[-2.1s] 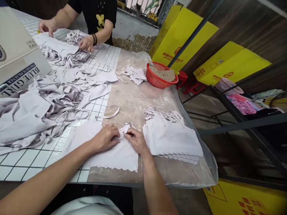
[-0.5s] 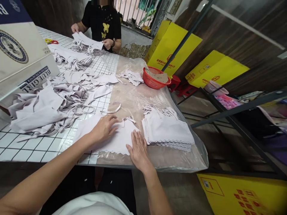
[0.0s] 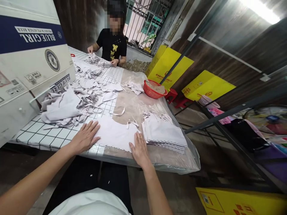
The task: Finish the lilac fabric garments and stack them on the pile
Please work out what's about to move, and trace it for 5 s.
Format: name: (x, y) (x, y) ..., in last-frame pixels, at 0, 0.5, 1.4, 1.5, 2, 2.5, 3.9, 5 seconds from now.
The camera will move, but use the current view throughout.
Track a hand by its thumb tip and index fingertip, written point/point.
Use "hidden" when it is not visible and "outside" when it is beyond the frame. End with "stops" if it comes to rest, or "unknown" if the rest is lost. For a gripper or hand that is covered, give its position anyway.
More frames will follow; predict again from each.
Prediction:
lilac scalloped camisole top: (115, 135) (117, 134) (115, 135) (114, 136) (113, 137) (111, 136) (109, 131) (111, 131)
left hand: (99, 136)/(100, 126) (103, 133)/(103, 125) (113, 124)/(116, 126) (110, 124)/(113, 127) (105, 122)/(110, 122) (105, 122)/(113, 116) (99, 120)/(111, 111) (107, 115)/(107, 118)
right hand: (129, 142)/(134, 131) (130, 122)/(129, 119) (110, 116)/(113, 124) (110, 116)/(112, 124) (105, 120)/(108, 124) (103, 119)/(106, 121) (112, 135)/(113, 138) (108, 112)/(109, 115)

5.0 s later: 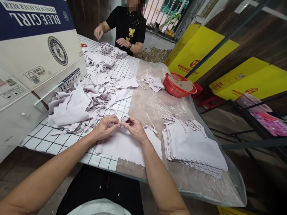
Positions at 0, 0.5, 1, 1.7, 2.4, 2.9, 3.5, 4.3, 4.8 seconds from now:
lilac scalloped camisole top: (125, 146) (124, 147) (123, 147) (123, 148) (124, 148) (126, 148) (127, 145) outside (188, 136)
left hand: (120, 124)/(119, 127) (119, 133)/(117, 132) (120, 133)/(116, 135) (120, 133)/(116, 135) (120, 132)/(119, 135) (121, 133)/(118, 135) (115, 125)/(114, 124) unknown
right hand: (121, 122)/(122, 123) (123, 122)/(124, 123) (119, 128)/(120, 131) (120, 129)/(120, 131) (122, 132)/(123, 134) (126, 130)/(126, 135) (144, 138)/(145, 143) (193, 197)/(193, 199) (243, 133)/(246, 140)

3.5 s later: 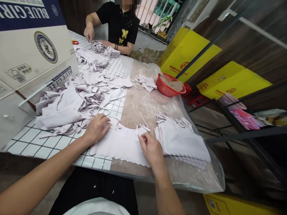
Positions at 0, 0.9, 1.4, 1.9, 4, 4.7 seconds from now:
lilac scalloped camisole top: (121, 143) (121, 207) (170, 130) (177, 111) hidden (190, 146)
right hand: (138, 136)/(139, 140) (181, 187)/(181, 189) (221, 128)/(224, 134) (204, 112)/(203, 112) unknown

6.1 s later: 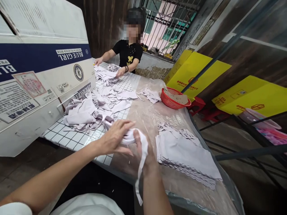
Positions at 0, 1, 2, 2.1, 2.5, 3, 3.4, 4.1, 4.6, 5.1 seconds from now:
lilac scalloped camisole top: (128, 137) (118, 141) (118, 140) (118, 140) (120, 149) (119, 151) (118, 152) (132, 143) (134, 159) (128, 150)
left hand: (134, 150)/(137, 129) (117, 130)/(115, 132) (103, 139)/(100, 143) (102, 136)/(98, 140) (104, 146)/(99, 146) (99, 149)/(97, 153) (110, 133)/(109, 130) (127, 141)/(130, 137) (127, 144)/(124, 143) (123, 131)/(116, 137)

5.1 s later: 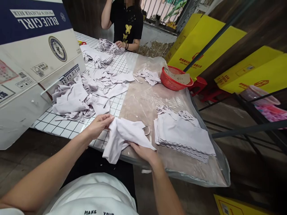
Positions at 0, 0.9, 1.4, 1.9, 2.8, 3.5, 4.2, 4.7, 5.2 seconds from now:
lilac scalloped camisole top: (126, 135) (103, 125) (80, 112) (104, 117) (116, 117) (118, 121) (129, 94) (136, 86) (122, 125)
left hand: (117, 117)/(111, 123) (80, 74)/(80, 86) (80, 82)/(82, 87) (118, 85)/(116, 86) (78, 65)/(78, 68) (94, 98)/(84, 99) (110, 64)/(102, 62) (107, 76)/(106, 79) (95, 123)/(95, 120)
right hand: (128, 141)/(127, 137) (158, 137)/(161, 137) (177, 119)/(180, 126) (116, 119)/(114, 112) (165, 122)/(164, 128) (151, 117)/(151, 119) (160, 95)/(164, 92) (166, 108)/(167, 111) (145, 149)/(143, 144)

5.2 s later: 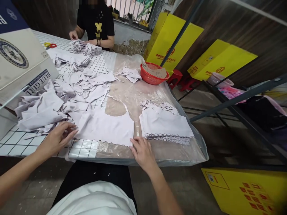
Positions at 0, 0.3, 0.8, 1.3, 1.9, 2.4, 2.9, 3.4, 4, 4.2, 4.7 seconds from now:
lilac scalloped camisole top: (107, 128) (109, 127) (110, 126) (113, 128) (103, 129) (107, 129) (104, 130) (101, 131) (106, 130) (109, 130) (112, 135)
left hand: (75, 132)/(75, 129) (83, 124)/(80, 127) (87, 116)/(90, 115) (95, 124)/(99, 116) (79, 121)/(81, 116) (81, 117)/(85, 116) (85, 122)/(78, 123) (85, 121)/(78, 125) (84, 118)/(82, 114) (89, 132)/(91, 120) (123, 125)/(125, 118)
right hand: (133, 146)/(130, 142) (128, 136)/(128, 129) (125, 136)/(129, 126) (125, 138)/(131, 128) (133, 132)/(135, 126) (132, 128)/(135, 122) (133, 127)/(134, 127) (131, 124)/(130, 124) (126, 132)/(131, 124) (122, 136)/(126, 125) (124, 107)/(125, 103)

